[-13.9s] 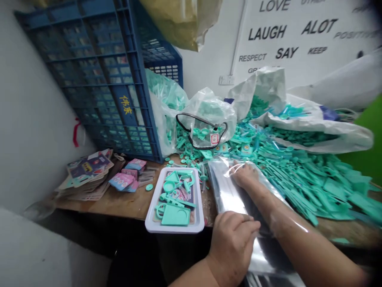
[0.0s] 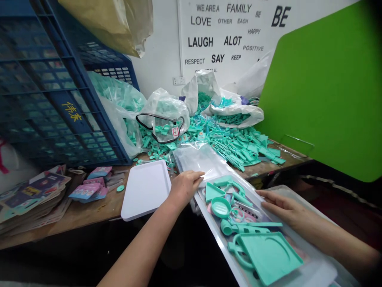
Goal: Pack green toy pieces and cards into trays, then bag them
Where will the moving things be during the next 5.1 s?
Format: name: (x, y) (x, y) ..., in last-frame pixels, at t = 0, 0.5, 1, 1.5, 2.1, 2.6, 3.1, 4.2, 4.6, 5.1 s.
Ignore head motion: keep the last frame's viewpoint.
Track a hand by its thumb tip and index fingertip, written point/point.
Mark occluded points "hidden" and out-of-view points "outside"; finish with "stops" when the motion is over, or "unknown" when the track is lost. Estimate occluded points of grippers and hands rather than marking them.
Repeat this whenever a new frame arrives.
white tray filled with green toy pieces: (251, 233) (240, 229) (228, 232) (230, 235) (227, 211) (226, 193) (222, 196) (212, 195) (206, 187) (205, 188)
left hand: (201, 178)/(205, 174) (202, 183)/(205, 179) (197, 182)/(201, 181) (200, 192)/(205, 186) (207, 189)/(212, 183) (216, 231)/(202, 190) (218, 240)/(203, 197) (191, 197)/(187, 189) (185, 191)/(176, 184) (184, 190)/(182, 183)
right hand: (259, 203)/(250, 192) (250, 200)/(245, 189) (243, 207)/(240, 190) (246, 207)/(246, 191) (243, 190)/(240, 182) (241, 180)/(239, 180) (241, 183)/(239, 188) (236, 184)/(238, 195) (235, 194)/(238, 208) (236, 202)/(238, 195)

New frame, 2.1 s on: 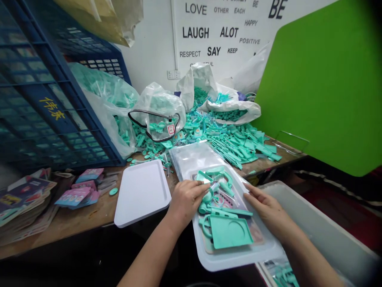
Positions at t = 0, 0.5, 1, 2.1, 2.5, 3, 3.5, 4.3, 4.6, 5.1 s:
white tray filled with green toy pieces: (227, 214) (226, 195) (222, 198) (211, 198) (205, 190) (205, 190) (202, 184) (201, 181) (201, 176) (197, 172)
clear plastic bag: (208, 175) (210, 176) (208, 176) (208, 177) (210, 176) (209, 176) (207, 173) (201, 178) (201, 176) (198, 176)
left hand: (207, 192)/(211, 185) (218, 238)/(201, 194) (220, 247)/(203, 201) (190, 201)/(185, 191) (184, 196)/(173, 186) (182, 193)/(180, 186) (180, 192)/(184, 191) (178, 192)/(180, 203) (181, 196)/(183, 207) (179, 203)/(177, 202)
right hand: (244, 192)/(239, 182) (242, 181)/(239, 181) (241, 184)/(239, 188) (237, 185)/(238, 197) (236, 196)/(239, 211) (237, 205)/(238, 197) (211, 214)/(209, 186) (210, 208)/(208, 183) (208, 201)/(208, 177) (211, 192)/(211, 175)

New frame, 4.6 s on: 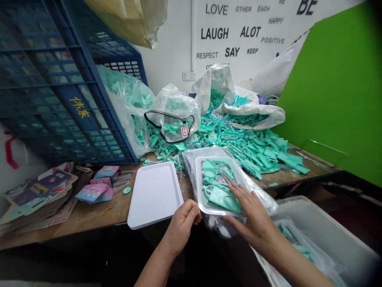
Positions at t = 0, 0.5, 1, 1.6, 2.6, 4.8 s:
white tray filled with green toy pieces: (219, 184) (213, 180) (214, 178) (216, 175) (216, 166) hidden
left hand: (199, 206)/(200, 218) (196, 213)/(193, 211) (219, 209)/(215, 185) (219, 203)/(211, 184) (203, 189)/(214, 180) (138, 208)/(138, 201)
right hand: (226, 213)/(227, 187) (230, 203)/(230, 184) (239, 196)/(231, 186) (237, 199)/(226, 190) (237, 174)/(235, 173) unknown

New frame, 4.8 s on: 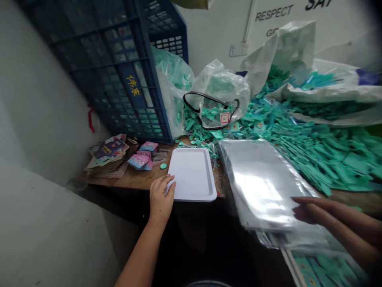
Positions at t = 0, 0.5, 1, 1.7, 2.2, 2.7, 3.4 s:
left hand: (174, 183)/(174, 177) (131, 198)/(134, 193) (151, 231)/(156, 229) (211, 250)/(209, 244) (210, 254)/(205, 248) (209, 253)/(206, 247) (208, 252)/(205, 248)

